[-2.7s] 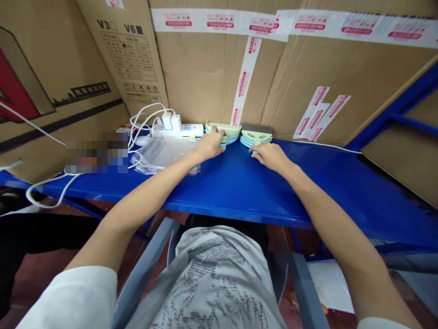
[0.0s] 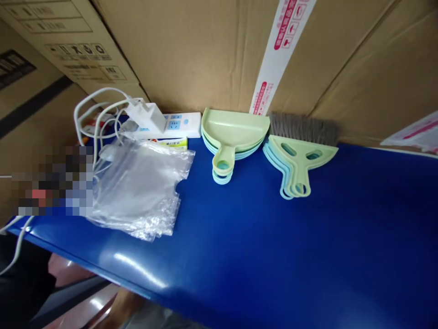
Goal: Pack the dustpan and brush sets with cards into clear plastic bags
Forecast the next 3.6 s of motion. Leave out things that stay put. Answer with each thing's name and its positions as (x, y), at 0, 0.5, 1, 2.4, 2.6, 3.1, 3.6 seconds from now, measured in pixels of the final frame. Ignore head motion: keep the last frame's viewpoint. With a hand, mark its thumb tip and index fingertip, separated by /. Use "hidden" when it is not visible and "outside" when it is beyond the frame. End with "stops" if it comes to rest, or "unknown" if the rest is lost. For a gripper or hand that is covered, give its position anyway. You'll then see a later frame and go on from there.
green dustpan: (234, 146) (234, 146) (234, 146) (186, 255) (211, 318) outside (234, 308)
green dustpan: (234, 131) (234, 131) (234, 131) (197, 245) outside outside hidden

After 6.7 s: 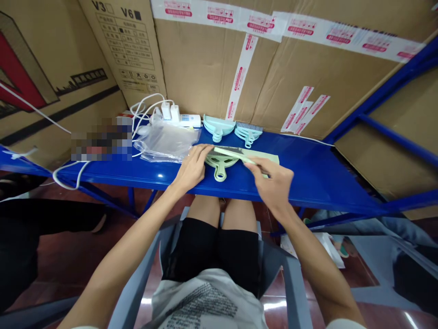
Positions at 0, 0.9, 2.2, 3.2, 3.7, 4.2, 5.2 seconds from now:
green hand brush: (240, 156) (259, 161) stops
left hand: (200, 163)/(214, 145) (218, 172)/(226, 168) (210, 168)/(223, 167) unknown
right hand: (249, 162)/(246, 162) (267, 179)/(255, 166) (270, 177)/(254, 167) (284, 173)/(272, 172) (283, 173)/(272, 175) stops

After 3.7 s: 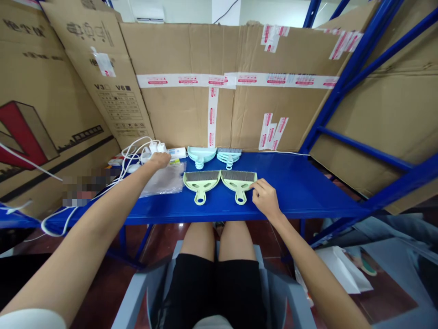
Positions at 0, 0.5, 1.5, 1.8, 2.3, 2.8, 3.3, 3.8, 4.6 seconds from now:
yellow-green printed card: hidden hidden hidden hidden hidden hidden (177, 157) (172, 154) (208, 140)
yellow-green printed card: hidden hidden hidden hidden hidden hidden hidden (173, 157) (222, 152)
left hand: (173, 164)/(170, 159) (167, 158)/(167, 156) (174, 163)/(171, 160) (174, 164)/(173, 161) (169, 162)/(172, 161) (166, 159)/(170, 155) (174, 162)/(175, 157) (171, 153)/(171, 152) (213, 142)/(213, 145)
right hand: (258, 187)/(249, 190) (258, 187)/(249, 190) (259, 186)/(251, 191) (259, 186)/(251, 191) (259, 187)/(251, 192) (260, 187)/(252, 192) (258, 187)/(251, 192) (259, 187)/(252, 191) (222, 150)/(226, 145)

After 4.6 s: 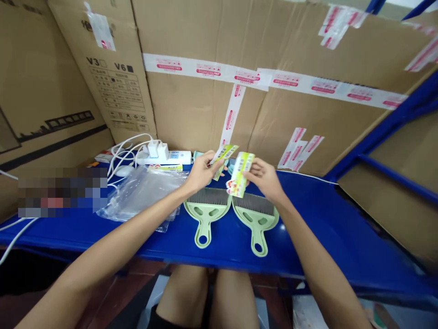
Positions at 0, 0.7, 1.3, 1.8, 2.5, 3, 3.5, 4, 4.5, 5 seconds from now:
yellow-green printed card: (224, 155) (220, 169) (218, 185) (212, 185) (215, 195) (219, 201) (218, 197) stops
yellow-green printed card: (240, 175) (269, 175) (259, 197) (256, 201) (255, 202) (251, 201) (250, 201) (248, 201) (249, 200) (256, 203)
left hand: (230, 161)/(229, 162) (223, 172)/(219, 159) (222, 187)/(231, 177) (220, 176)/(220, 168) (218, 185)/(212, 182) (214, 203)/(222, 203) (213, 197)/(213, 199) (218, 198)/(209, 196) (219, 200)/(210, 196) (215, 198)/(216, 196)
right hand: (242, 173)/(246, 164) (265, 172)/(267, 169) (253, 193)/(249, 189) (248, 195)/(245, 195) (245, 185)/(243, 182) (247, 187)/(241, 190) (245, 188)/(241, 190) (245, 187)/(241, 189) (247, 185)/(236, 184) (248, 181)/(240, 171)

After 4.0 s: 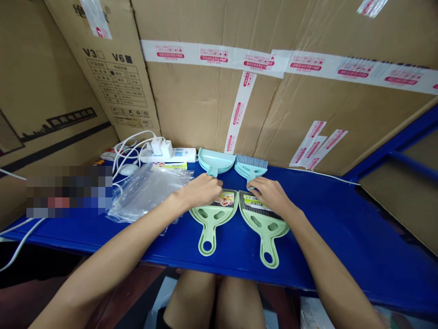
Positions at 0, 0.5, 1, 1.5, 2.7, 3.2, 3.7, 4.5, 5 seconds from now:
green dustpan: (214, 212) (214, 212) (214, 212) (211, 213) (240, 238) (248, 182) (254, 168) (259, 173) (263, 181)
green hand brush: (213, 212) (213, 212) (213, 212) (210, 213) (235, 239) (243, 181) (249, 166) (253, 171) (257, 180)
yellow-green printed card: (224, 198) (224, 198) (223, 199) (213, 201) (244, 225) (261, 183) (265, 168) (271, 173) (273, 181)
yellow-green printed card: (256, 202) (257, 201) (266, 207) stops
clear plastic bag: (147, 191) (147, 191) (147, 191) (147, 191) (147, 191) (156, 197) (170, 208) (199, 233) (188, 205)
left hand: (222, 199)/(214, 196) (224, 202)/(214, 196) (219, 199)/(221, 197) (221, 255)/(208, 245) (203, 300)/(202, 311) (157, 195)/(152, 181) unknown
right hand: (252, 187)/(247, 189) (255, 185)/(242, 184) (256, 181)/(247, 170) (259, 179)/(249, 173) (250, 206)/(230, 180) (260, 186)/(254, 163) (267, 171)/(269, 150) (273, 177)/(272, 150) (273, 185)/(267, 158)

